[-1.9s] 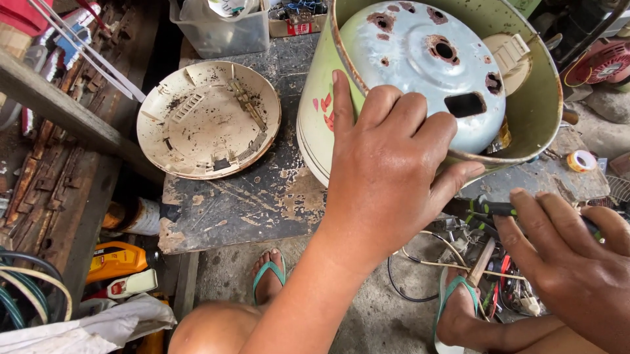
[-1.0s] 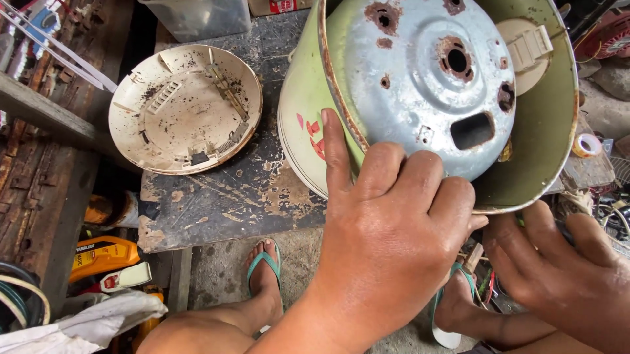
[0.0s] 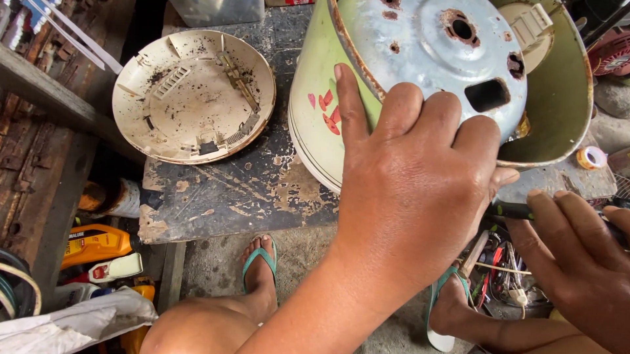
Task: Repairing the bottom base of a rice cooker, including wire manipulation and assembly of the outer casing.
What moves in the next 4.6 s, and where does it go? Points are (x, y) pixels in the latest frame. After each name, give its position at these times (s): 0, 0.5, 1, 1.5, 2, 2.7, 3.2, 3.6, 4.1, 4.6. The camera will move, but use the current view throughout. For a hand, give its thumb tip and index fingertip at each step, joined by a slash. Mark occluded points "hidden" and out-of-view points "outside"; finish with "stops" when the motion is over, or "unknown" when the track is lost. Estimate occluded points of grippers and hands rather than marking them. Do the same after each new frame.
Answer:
green rice cooker body with metal inner shell: (438, 79) (444, 87) (439, 83) (444, 80) (453, 97) (474, 105) (435, 64) (417, 40) (412, 41) (406, 34)
pliers with black and green handles: (507, 213) (506, 211) (506, 208) (512, 197) (502, 215) (507, 211) (501, 220) (474, 203) (481, 204) (483, 208)
left hand: (506, 185)/(461, 158) (478, 157)/(487, 180) (522, 173)/(474, 170) (517, 183)/(471, 165) (490, 190)/(469, 192) (493, 198)/(474, 198) (483, 118)/(400, 117) (470, 78)/(388, 89) (471, 68)/(387, 80) (457, 73)/(375, 87)
right hand: (508, 256)/(519, 219) (527, 219)/(530, 210) (528, 190)/(546, 204) (529, 203)/(539, 198) (526, 195)/(523, 206) (532, 192)/(523, 199) (495, 250)/(513, 237) (468, 234)/(489, 223) (469, 233)/(495, 224) (465, 233)/(485, 222)

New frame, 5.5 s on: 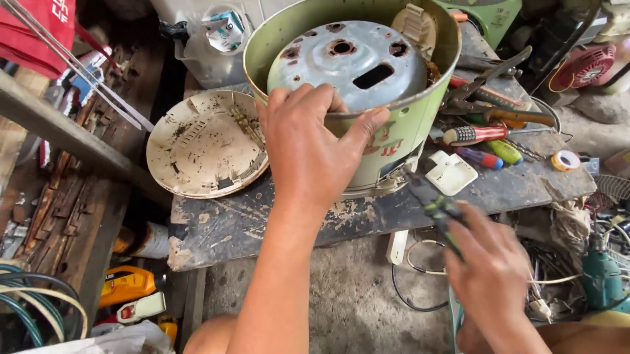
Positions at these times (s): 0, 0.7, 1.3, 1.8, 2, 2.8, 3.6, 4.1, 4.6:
green rice cooker body with metal inner shell: (352, 84) (363, 76) (371, 77) (366, 86) (375, 81) (375, 85) (375, 85) (372, 85) (355, 79)
pliers with black and green handles: (440, 208) (433, 202) (445, 197) (460, 200) (458, 193) (445, 205) (438, 206) (455, 200) (478, 219)
left hand: (392, 111)/(344, 124) (409, 123)/(359, 133) (420, 130)/(371, 132) (414, 131)/(364, 137) (422, 136)/(369, 139) (418, 137)/(368, 136) (419, 138)/(368, 141) (418, 138)/(364, 139) (381, 117)/(337, 125)
right hand: (450, 239)/(457, 223) (453, 237)/(451, 212) (460, 236)/(454, 211) (471, 233)/(470, 210) (474, 229)/(469, 205) (465, 241)/(457, 217) (457, 241)/(450, 217) (469, 237)/(462, 212) (479, 248)/(489, 234)

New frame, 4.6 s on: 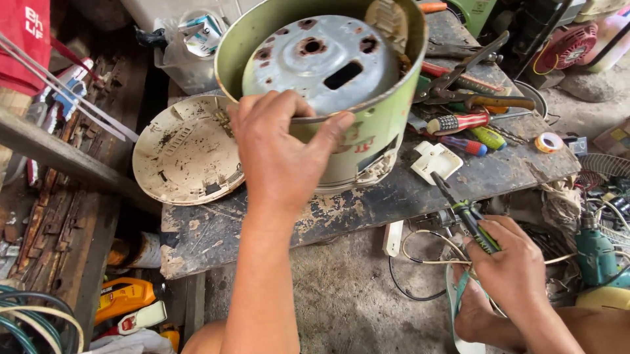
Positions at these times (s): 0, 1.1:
green rice cooker body with metal inner shell: (325, 84) (340, 75)
pliers with black and green handles: (466, 211) (431, 189)
left hand: (353, 118)/(311, 128) (332, 112)/(306, 117)
right hand: (468, 240)/(478, 226) (442, 213)/(445, 195)

